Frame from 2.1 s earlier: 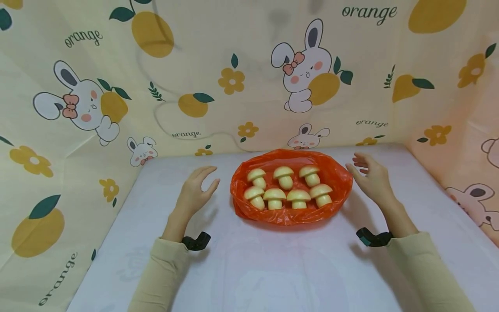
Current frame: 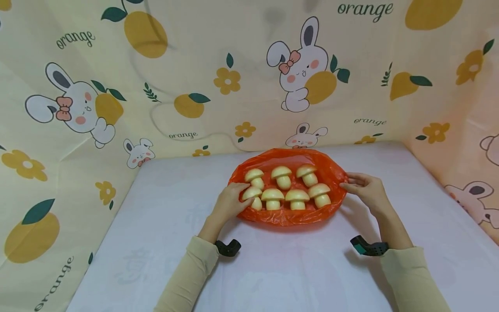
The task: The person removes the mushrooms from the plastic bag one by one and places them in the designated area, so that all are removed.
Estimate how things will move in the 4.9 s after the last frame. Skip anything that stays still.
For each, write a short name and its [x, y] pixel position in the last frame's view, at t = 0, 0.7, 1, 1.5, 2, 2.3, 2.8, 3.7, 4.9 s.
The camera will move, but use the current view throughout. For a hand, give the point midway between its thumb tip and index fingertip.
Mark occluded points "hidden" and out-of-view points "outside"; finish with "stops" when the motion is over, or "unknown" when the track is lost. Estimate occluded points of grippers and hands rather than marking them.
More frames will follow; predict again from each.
cream toy mushroom: [253, 197] [250, 189] [244, 185] [231, 188] [217, 186] [212, 187] [210, 191] [210, 191] [211, 187]
left hand: [257, 192] [253, 183] [246, 180] [232, 183] [217, 181] [212, 182] [211, 186] [216, 189] [214, 186]

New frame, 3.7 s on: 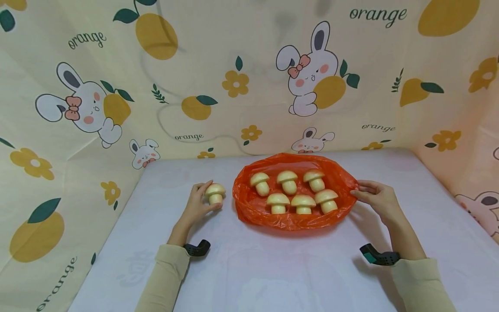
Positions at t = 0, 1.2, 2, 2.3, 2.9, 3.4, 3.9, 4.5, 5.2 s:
left hand: [221, 192] [219, 189] [231, 180] [244, 181] [267, 190] [281, 193] [284, 198] [283, 198] [281, 194]

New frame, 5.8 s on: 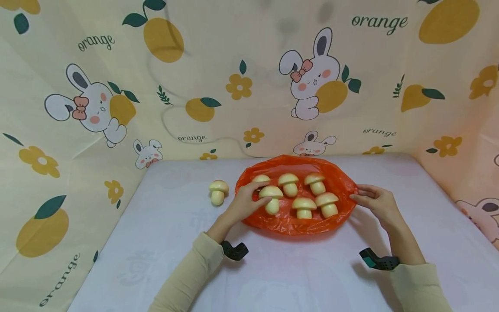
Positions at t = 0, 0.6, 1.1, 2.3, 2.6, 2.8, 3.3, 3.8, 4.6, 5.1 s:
cream toy mushroom: [271, 198] [259, 192] [250, 190] [222, 186] [216, 186] [211, 185] [203, 183] [198, 185] [196, 190] [196, 191]
left hand: [275, 190] [262, 186] [254, 184] [224, 179] [217, 179] [212, 178] [204, 177] [199, 180] [196, 185] [196, 187]

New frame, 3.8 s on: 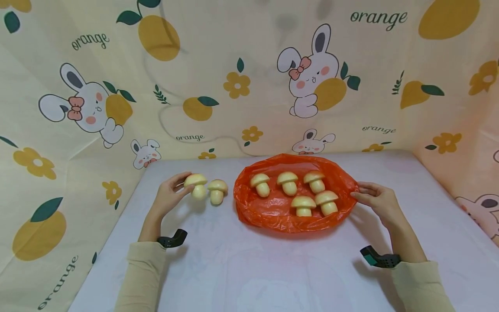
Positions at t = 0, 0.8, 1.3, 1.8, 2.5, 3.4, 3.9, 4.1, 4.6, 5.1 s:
left hand: [198, 179] [195, 185] [195, 186] [197, 184] [202, 186] [207, 186] [207, 185] [207, 184] [229, 186] [236, 185]

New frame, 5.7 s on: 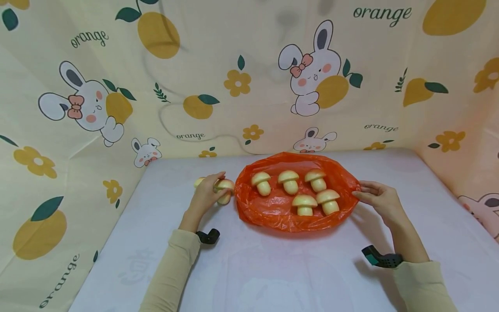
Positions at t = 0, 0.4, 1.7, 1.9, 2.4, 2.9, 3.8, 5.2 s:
left hand: [233, 181] [233, 182] [237, 182] [243, 183] [260, 187] [279, 191] [308, 198] [306, 192]

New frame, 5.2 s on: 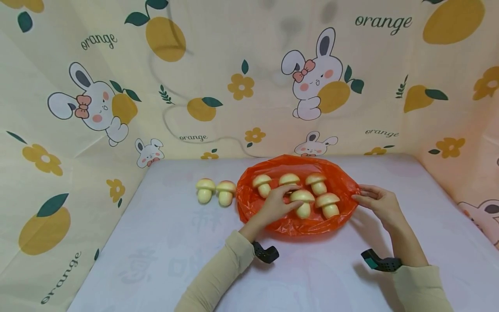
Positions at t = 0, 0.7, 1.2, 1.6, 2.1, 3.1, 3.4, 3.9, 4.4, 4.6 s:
cream toy mushroom: [302, 202] [289, 199] [282, 201] [272, 199] [260, 198] [232, 193] [225, 192] [212, 190] [203, 189] [200, 188]
left hand: [307, 195] [293, 190] [285, 193] [275, 191] [263, 191] [234, 186] [228, 186] [214, 183] [204, 182] [200, 182]

